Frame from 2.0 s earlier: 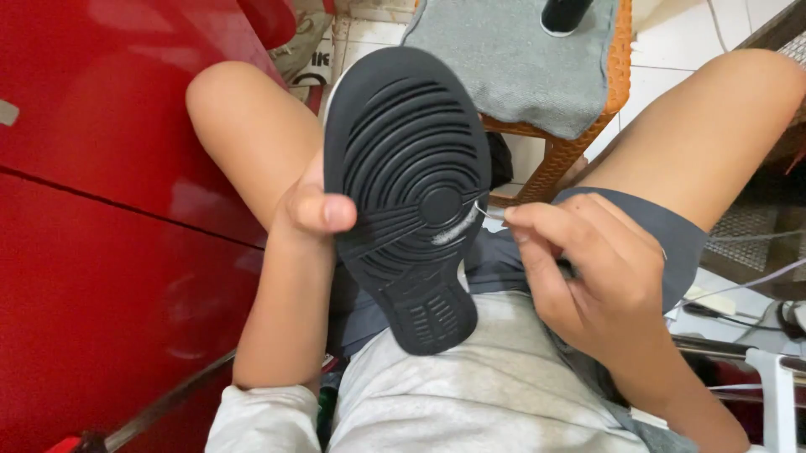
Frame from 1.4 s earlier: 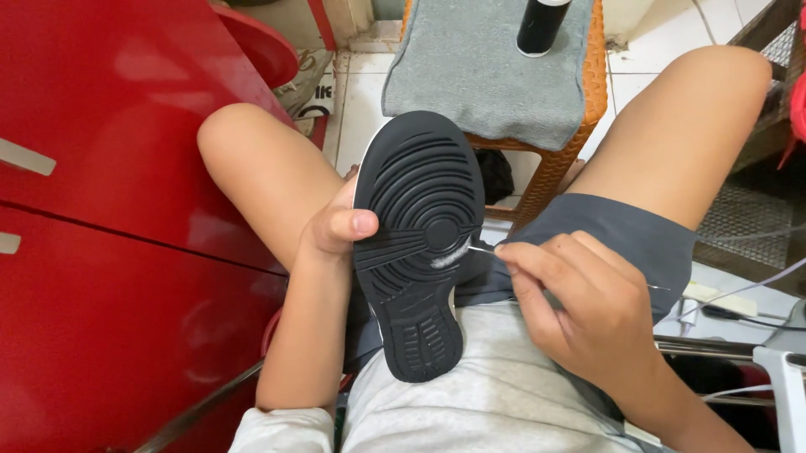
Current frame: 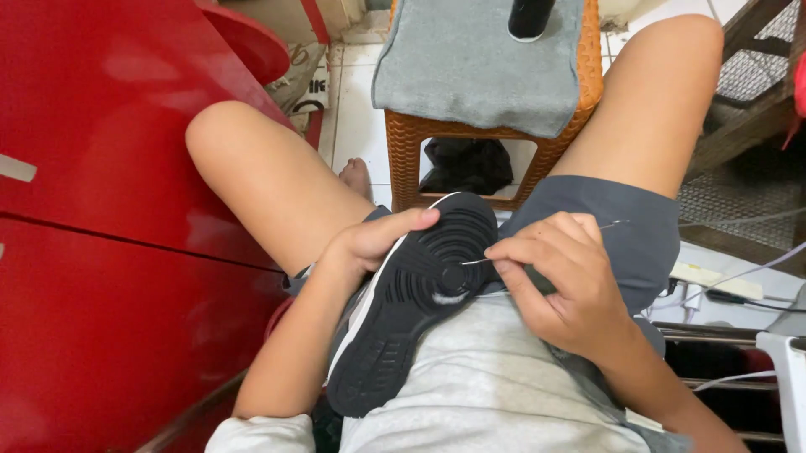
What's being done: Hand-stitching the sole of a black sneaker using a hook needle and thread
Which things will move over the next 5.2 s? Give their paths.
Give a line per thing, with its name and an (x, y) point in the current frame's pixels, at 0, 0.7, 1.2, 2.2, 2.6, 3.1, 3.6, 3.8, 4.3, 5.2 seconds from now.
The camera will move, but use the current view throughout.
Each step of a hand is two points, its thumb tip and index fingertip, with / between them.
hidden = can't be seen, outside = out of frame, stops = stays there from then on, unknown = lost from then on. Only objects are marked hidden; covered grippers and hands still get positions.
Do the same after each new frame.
double-ended metal hook needle: (544, 244) (511, 257) (515, 256) (518, 246) (519, 246) (519, 245) (522, 242) (521, 244) (528, 245) (522, 243)
left hand: (434, 214)/(452, 247) (435, 201)/(464, 225) stops
right hand: (500, 255)/(493, 256) (483, 278)/(454, 279) (480, 279)/(455, 279) (477, 263)/(452, 266) stops

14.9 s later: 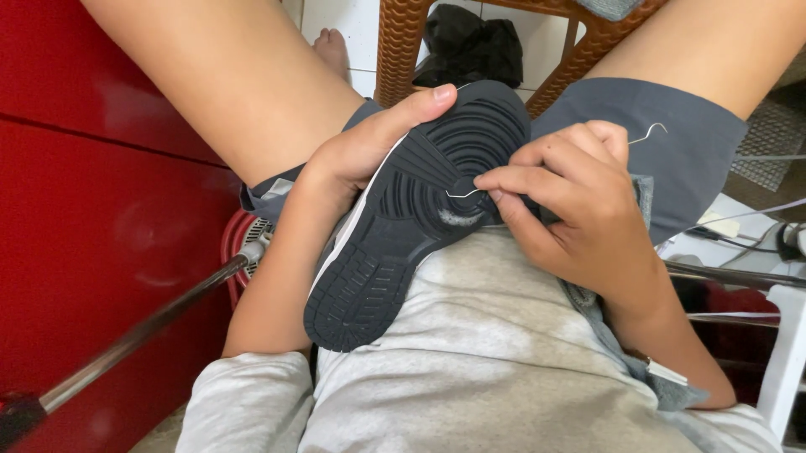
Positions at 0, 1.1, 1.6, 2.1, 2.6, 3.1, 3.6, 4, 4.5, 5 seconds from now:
black-soled sneaker: (409, 214) (410, 213) (411, 213) (410, 214) (409, 215) (408, 216) (404, 222) (368, 156) (362, 178) (341, 196)
double-ended metal hook needle: (555, 165) (576, 164) (585, 163) (558, 182) (562, 175) (559, 169) (554, 165) (670, 83) (422, 9) (436, 95)
left hand: (452, 89)/(480, 140) (448, 89)/(476, 141) (449, 89)/(479, 141) (450, 88)/(477, 143) (451, 89)/(478, 139) (453, 89)/(485, 132) (453, 96)/(494, 125) (287, 17)/(368, 28) (290, 206)/(299, 138) (261, 210)/(271, 136)
right hand: (497, 179)/(482, 187) (514, 174)/(497, 178) (525, 165)/(513, 170) (501, 195)/(474, 209) (500, 190)/(475, 199) (494, 181)/(469, 190) (490, 179)/(466, 186) (617, 95)/(604, 96) (357, 42)/(330, 49) (379, 122)/(350, 131)

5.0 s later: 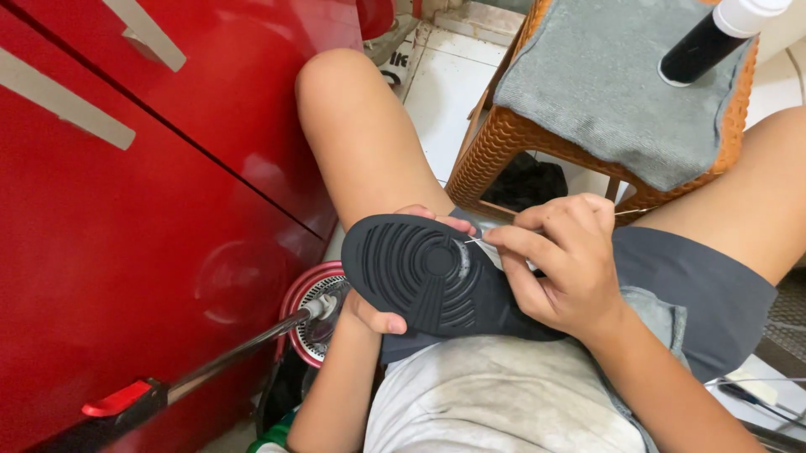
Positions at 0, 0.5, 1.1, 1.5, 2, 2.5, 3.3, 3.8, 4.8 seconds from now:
double-ended metal hook needle: (558, 225) (550, 226) (552, 227) (557, 228) (557, 226) (558, 229) (543, 233) (560, 227) (527, 246)
left hand: (388, 277)/(401, 223) (389, 277)/(402, 218) (394, 288)/(407, 222) (398, 293)/(409, 222) (401, 298)/(414, 221) (405, 302)/(417, 220) (408, 311)/(422, 218) (413, 322)/(428, 224) (421, 336)/(436, 226)
right hand: (508, 234)/(488, 236) (500, 236)/(474, 233) (490, 240)/(475, 234) (495, 241)/(480, 237) (493, 238)/(477, 233) (493, 241)/(478, 237) (500, 239)/(488, 242) (530, 212)/(521, 198) (495, 259)/(469, 257)

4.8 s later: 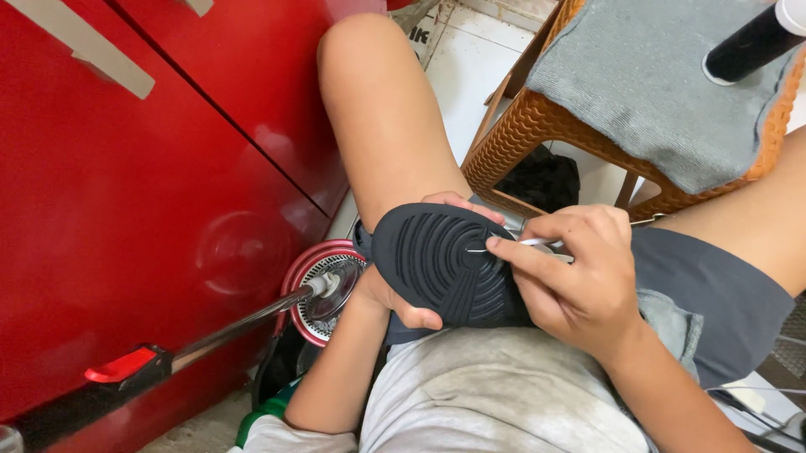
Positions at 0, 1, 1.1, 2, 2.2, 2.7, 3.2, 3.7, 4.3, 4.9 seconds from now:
double-ended metal hook needle: (557, 238) (565, 232) (560, 232) (557, 232) (557, 233) (561, 233) (588, 209) (585, 211) stops
left hand: (438, 321)/(463, 209) (433, 323)/(463, 211) (431, 320)/(462, 208) (426, 316)/(460, 207) (424, 318)/(461, 210) (424, 320)/(461, 211) (419, 317)/(463, 210) stops
right hand: (521, 248)/(493, 244) (522, 240)/(500, 240) (518, 243)/(494, 240) (516, 238)/(492, 236) (514, 241)/(492, 239) (520, 237)/(503, 239) (550, 204)/(530, 200) (544, 210)/(523, 208) (538, 215)/(520, 214) (543, 209)/(523, 206)

